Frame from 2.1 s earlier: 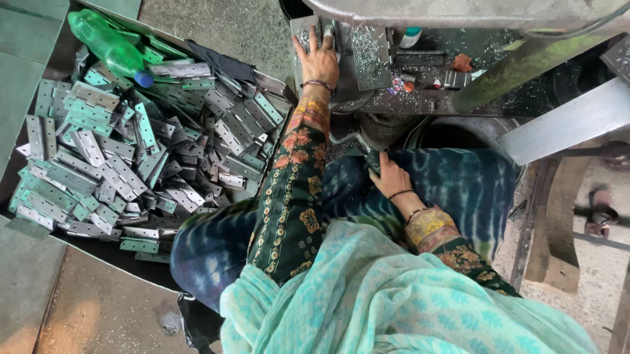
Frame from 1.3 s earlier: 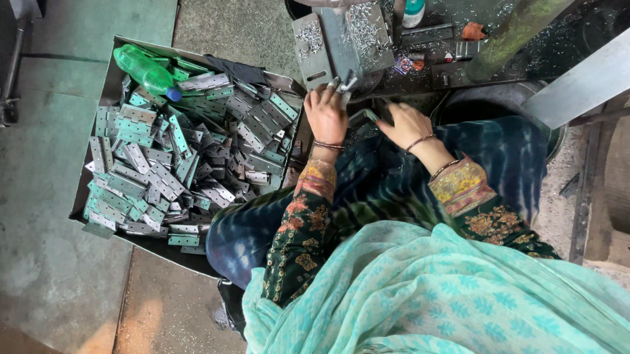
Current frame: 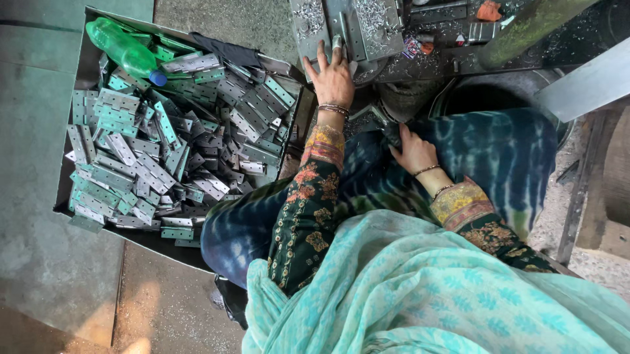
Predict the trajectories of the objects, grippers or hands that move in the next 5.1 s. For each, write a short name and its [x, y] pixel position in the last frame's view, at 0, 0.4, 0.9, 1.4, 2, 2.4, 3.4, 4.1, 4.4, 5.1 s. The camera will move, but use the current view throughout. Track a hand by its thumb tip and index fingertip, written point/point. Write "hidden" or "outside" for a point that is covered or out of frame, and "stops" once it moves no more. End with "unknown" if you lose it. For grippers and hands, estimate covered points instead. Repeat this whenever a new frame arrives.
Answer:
metal crank lever with black grip: [382, 118] [377, 107] [380, 110] [382, 120] [381, 116] [381, 119] [362, 109] [363, 106] [366, 108] [376, 111]
steel butt hinge: [345, 31] [345, 34] [346, 27] [346, 28] [341, 19] [339, 22] hidden hidden hidden hidden
steel butt hinge: hidden hidden hidden hidden hidden hidden hidden [232, 109] [232, 98] [339, 33]
left hand: [341, 74]/[341, 62] [343, 70]/[341, 58] [341, 64]/[343, 52] [337, 59]/[342, 38] [332, 43]/[334, 34] [333, 36]/[335, 27] [253, 126]/[233, 117] [244, 118]/[215, 113] [236, 106]/[202, 103] [346, 75]/[353, 55]
right hand: [390, 147]/[401, 119] [385, 138]/[404, 121] [389, 140]/[406, 124] [390, 147]/[405, 129] [390, 146]/[406, 123] [386, 148]/[400, 132] [378, 140]/[395, 117] [379, 138]/[395, 115] [379, 139]/[396, 119] [382, 141]/[398, 120]

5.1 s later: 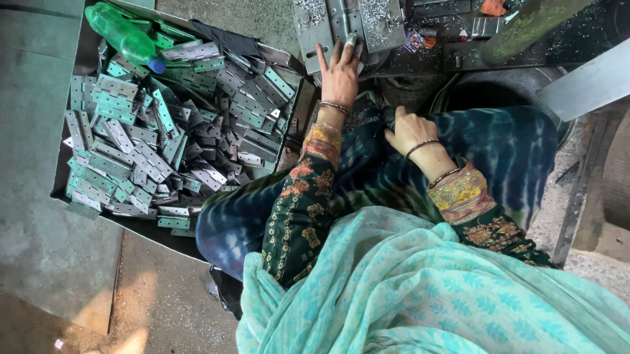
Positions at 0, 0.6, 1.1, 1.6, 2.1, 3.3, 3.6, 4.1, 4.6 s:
metal crank lever with black grip: [380, 102] [381, 116] [385, 114] [381, 115] [384, 112] [374, 99] [374, 99] [374, 99] [380, 101]
steel butt hinge: [345, 23] [346, 25] [348, 20] [342, 13] [343, 4] [369, 68] [361, 48] [354, 38] [353, 34]
left hand: [351, 66]/[359, 45] [345, 61]/[346, 42] [342, 55]/[341, 41] [333, 40]/[336, 21] [332, 24]/[335, 8] [346, 77]/[346, 68] [319, 62]/[316, 39] [351, 70]/[346, 47] [358, 61]/[350, 53]
right hand: [385, 132]/[402, 112] [389, 146]/[403, 123] [389, 143]/[404, 123] [388, 143]/[402, 122] [388, 142]/[403, 120] [385, 76]/[393, 58] [374, 64]/[375, 52] [371, 98]/[370, 78] [395, 140]/[403, 101]

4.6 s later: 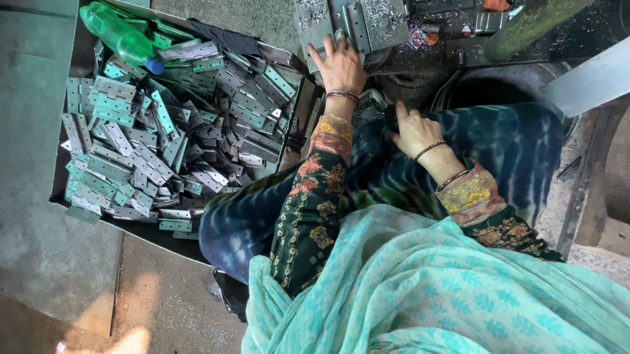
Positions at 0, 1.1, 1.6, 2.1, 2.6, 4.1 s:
metal crank lever with black grip: [379, 98] [382, 100] [387, 96] [386, 108] [391, 107] [376, 90]
steel butt hinge: [350, 29] [349, 6] outside outside outside hidden
left hand: [355, 57]/[347, 49] [345, 43]/[345, 30] [346, 38]/[347, 21] [342, 23]/[343, 7] [344, 10]/outside [273, 94]/[249, 88]
right hand: [394, 139]/[402, 99] [393, 135]/[407, 104] [394, 132]/[407, 104] [392, 134]/[404, 105] [396, 136]/[410, 108] [386, 128]/[400, 97]

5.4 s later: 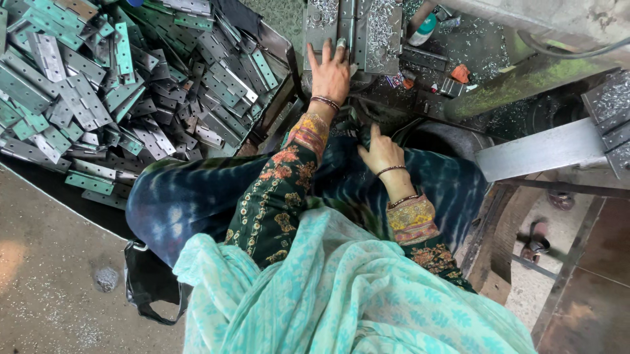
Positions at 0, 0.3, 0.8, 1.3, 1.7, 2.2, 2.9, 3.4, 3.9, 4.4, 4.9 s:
steel butt hinge: [351, 41] [354, 40] [353, 31] [357, 22] [358, 19] [349, 34] [361, 90] [348, 59] [350, 43] stops
left hand: [345, 68]/[345, 55] [343, 72]/[344, 57] [342, 57]/[349, 40] [346, 39]/[350, 27] [347, 27]/[352, 21] [346, 51]/[345, 34] [343, 90]/[342, 76] [331, 59]/[328, 34] [343, 74]/[344, 66] [344, 70]/[343, 63] [340, 78]/[344, 62]
right hand: [361, 149]/[377, 126] [354, 153]/[371, 133] [353, 156]/[370, 135] [357, 151]/[374, 133] [359, 150]/[375, 131] [359, 149]/[375, 133] [370, 109]/[382, 91] [366, 82]/[368, 68] [361, 139]/[372, 120] [359, 148]/[378, 129] [357, 153]/[374, 136]

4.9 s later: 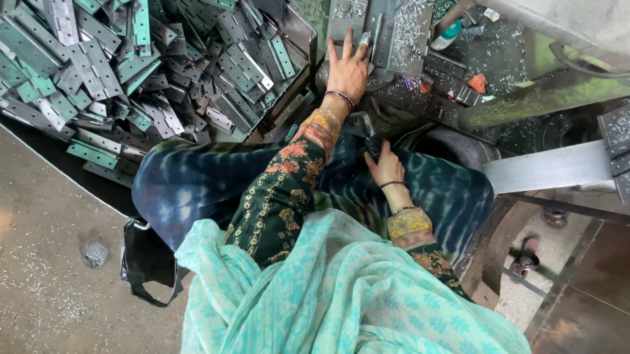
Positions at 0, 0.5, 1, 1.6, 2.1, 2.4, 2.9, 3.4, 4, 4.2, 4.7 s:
metal crank lever with black grip: [368, 125] [370, 122] [370, 121] [371, 116] [367, 112] [365, 109] [372, 109] [377, 111] [378, 117] [368, 121] [378, 111]
steel butt hinge: [377, 38] [382, 29] [387, 24] hidden hidden hidden hidden hidden hidden hidden hidden
steel butt hinge: hidden hidden hidden hidden hidden [219, 97] [288, 43] [379, 26] [383, 29] [382, 31] [378, 33]
left hand: [360, 70]/[366, 54] [368, 48]/[373, 35] [371, 32]/[374, 28] [372, 33]/[375, 25] [247, 91]/[223, 87] [234, 105]/[208, 103] [287, 57]/[264, 36] [383, 68]/[381, 55] [373, 60]/[380, 52] [376, 59]/[382, 48] [372, 51]/[369, 41]
right hand: [367, 150]/[386, 135] [369, 151]/[386, 136] [368, 148]/[385, 134] [369, 145]/[387, 131] [368, 143]/[389, 124] [369, 141]/[387, 121] [370, 142]/[390, 123] [374, 140]/[394, 120] [376, 146]/[395, 128] [366, 148]/[384, 131] [376, 137]/[397, 121]

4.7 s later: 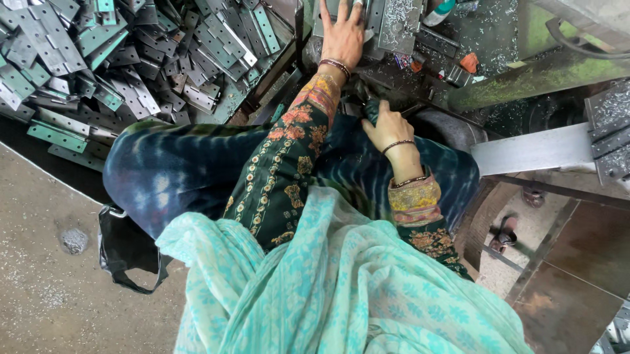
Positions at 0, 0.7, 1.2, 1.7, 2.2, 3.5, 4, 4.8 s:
metal crank lever with black grip: [366, 96] [364, 95] [360, 99] [358, 107] [362, 101] [366, 98] [360, 102] [359, 96]
steel butt hinge: [366, 13] [369, 14] [371, 11] [373, 14] [371, 12] [378, 3] outside outside
left hand: [360, 32]/[357, 22] [360, 27]/[361, 16] [361, 25]/[362, 15] [362, 27]/[363, 17] [360, 32]/[361, 21] [361, 15]/[364, 8] [357, 11]/[361, 6] [359, 3]/outside
right hand: [364, 123]/[385, 106] [365, 125]/[385, 110] [359, 127]/[377, 118] [355, 136]/[373, 124] [361, 130]/[378, 118] [367, 126]/[386, 116] [358, 131]/[376, 121] [359, 127]/[378, 119]

